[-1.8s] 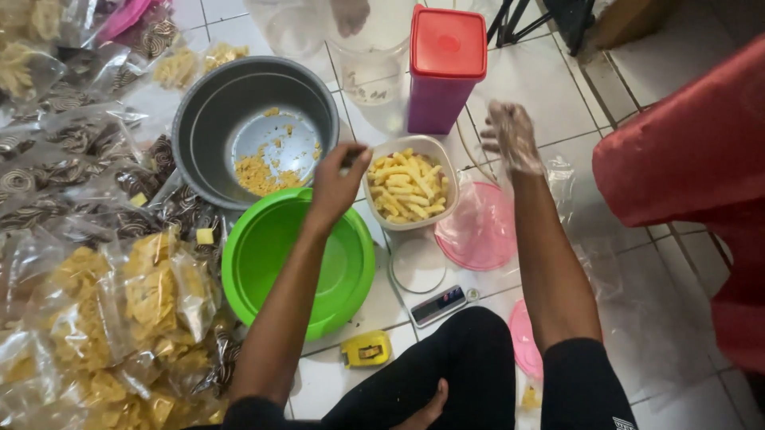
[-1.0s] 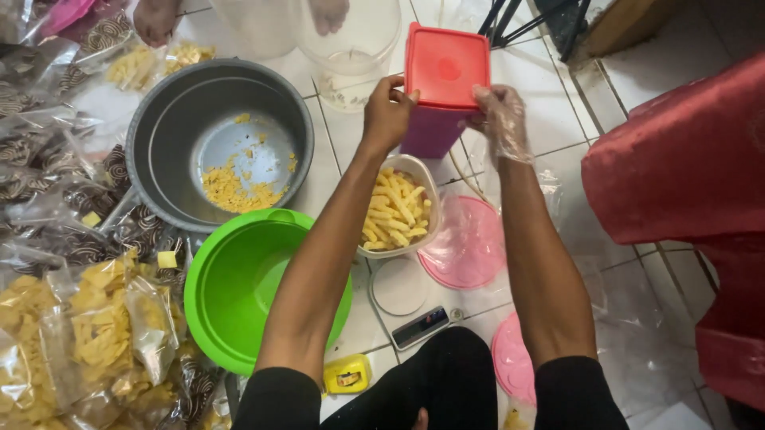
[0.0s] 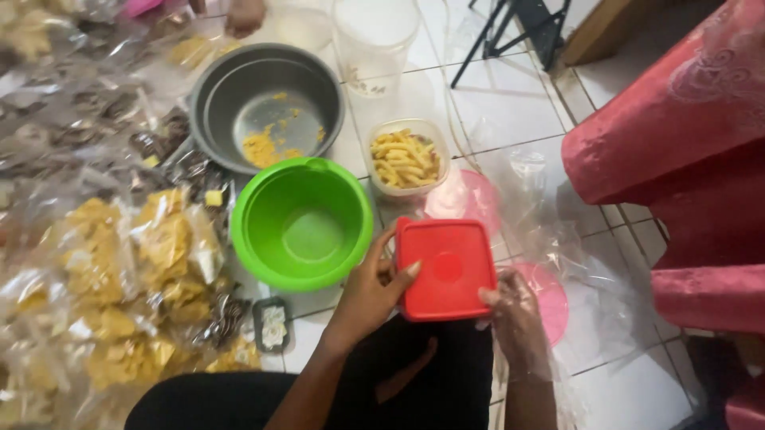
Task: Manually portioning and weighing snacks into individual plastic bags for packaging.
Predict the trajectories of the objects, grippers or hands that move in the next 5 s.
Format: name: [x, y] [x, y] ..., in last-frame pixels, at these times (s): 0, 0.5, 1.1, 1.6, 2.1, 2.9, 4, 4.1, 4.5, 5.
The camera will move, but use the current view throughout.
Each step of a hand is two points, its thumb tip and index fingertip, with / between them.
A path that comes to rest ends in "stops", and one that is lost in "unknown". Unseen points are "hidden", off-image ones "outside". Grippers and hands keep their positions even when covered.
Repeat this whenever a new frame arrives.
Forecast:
tall purple container: [438, 279] [363, 375] [314, 429] outside outside [311, 429] [323, 411] [321, 411] [322, 408] [323, 357]
red square lid: [446, 269] [356, 368] [308, 427] [319, 425] [325, 427] outside [471, 239] [476, 235] [493, 230] [476, 244]
batch of yellow snack sticks: hidden hidden hidden hidden hidden hidden [341, 378] [338, 380] [340, 383] [339, 324]
left hand: [413, 270]/[399, 229] [328, 347]/[315, 308] [301, 387]/[292, 344] [291, 371]/[299, 338] [295, 371]/[306, 341] [300, 377]/[320, 369] [277, 406]/[281, 363] [275, 408]/[279, 363] [276, 403]/[280, 361] [265, 336]/[267, 304]
right hand: [490, 294]/[498, 278] [414, 369]/[416, 344] [315, 393]/[322, 350] [296, 369]/[302, 349] [288, 379]/[318, 352] [295, 397]/[333, 363] [515, 221]/[511, 223] [513, 226]/[511, 223] [520, 240]/[519, 239] [439, 271]/[425, 255]

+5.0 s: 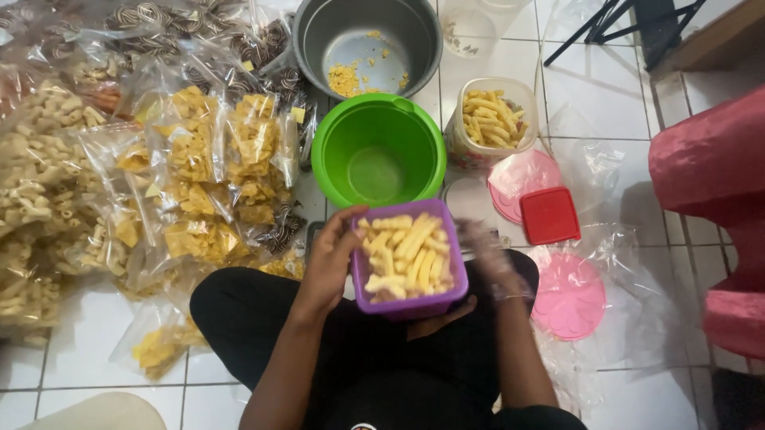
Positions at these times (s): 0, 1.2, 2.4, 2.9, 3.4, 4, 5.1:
tall purple container: [408, 265] [420, 218] [411, 187] [502, 241] [639, 187] [626, 97] [611, 80]
batch of yellow snack sticks: [405, 254] [369, 154] [380, 174] stops
left hand: [362, 231]/[364, 208] [381, 163]/[370, 172] [361, 156]/[350, 159] [504, 244]/[486, 175] [503, 250]/[494, 218] [419, 246]/[419, 234] [395, 226]/[392, 234]
right hand: [494, 243]/[486, 224] [455, 274]/[451, 248] [494, 215]/[467, 197] [539, 241]/[556, 198] [668, 196]/[678, 212] [631, 111]/[633, 113] [545, 138]/[553, 120]

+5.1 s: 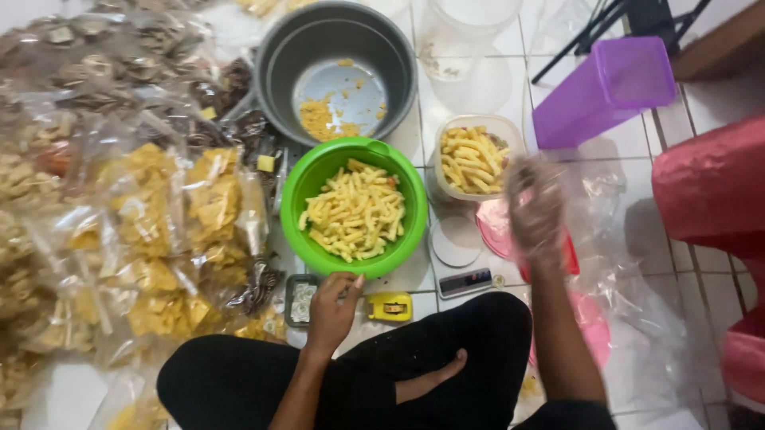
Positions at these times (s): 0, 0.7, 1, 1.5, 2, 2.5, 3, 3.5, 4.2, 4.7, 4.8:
small orange snack piece: [393, 180] hidden hidden hidden [394, 214] [473, 243] [539, 268] stops
left hand: [359, 283]/[358, 291] [334, 296]/[329, 270] [333, 294]/[330, 271] [332, 292]/[331, 269] [334, 292]/[329, 268] [330, 289]/[325, 272] [326, 286]/[321, 269] [308, 290]/[308, 277] [270, 266]/[242, 243] [317, 310]/[313, 290] [316, 311]/[314, 293]
right hand: [512, 176]/[518, 158] [397, 189]/[385, 174] [392, 182]/[392, 175] [385, 179]/[389, 174] [399, 221]/[394, 214] [526, 260]/[526, 258] [434, 235]/[437, 226] [350, 241]/[354, 202] [426, 241]/[422, 228] [509, 260]/[515, 238] [517, 260]/[525, 240]

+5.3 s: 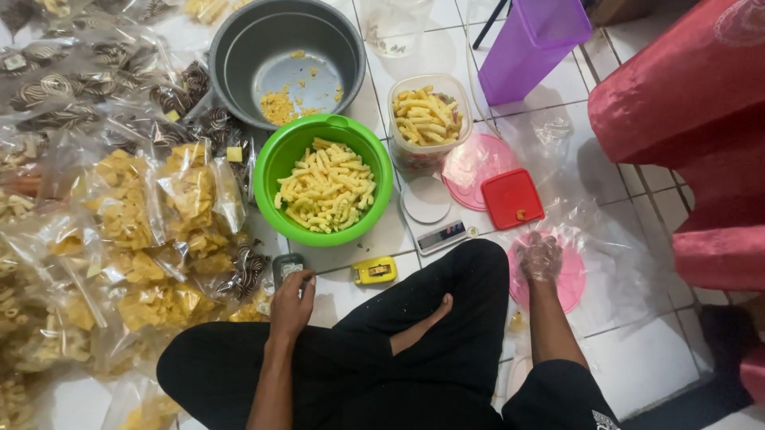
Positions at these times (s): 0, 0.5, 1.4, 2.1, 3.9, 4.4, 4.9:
clear plastic bag: [600, 253] [598, 260] [349, 265] [320, 279] [327, 300] [334, 301] [307, 305]
left hand: [313, 280]/[314, 272] [316, 282]/[319, 274] [312, 272]/[316, 275] [334, 269]/[317, 264] [383, 334]/[381, 322] [295, 282]/[291, 274] [230, 284]/[242, 274]
right hand: [522, 246]/[530, 240] [565, 236]/[564, 240] [412, 222]/[387, 229] [340, 282]/[357, 279] [336, 268]/[307, 263] [316, 293]/[308, 283] [322, 308]/[316, 303]

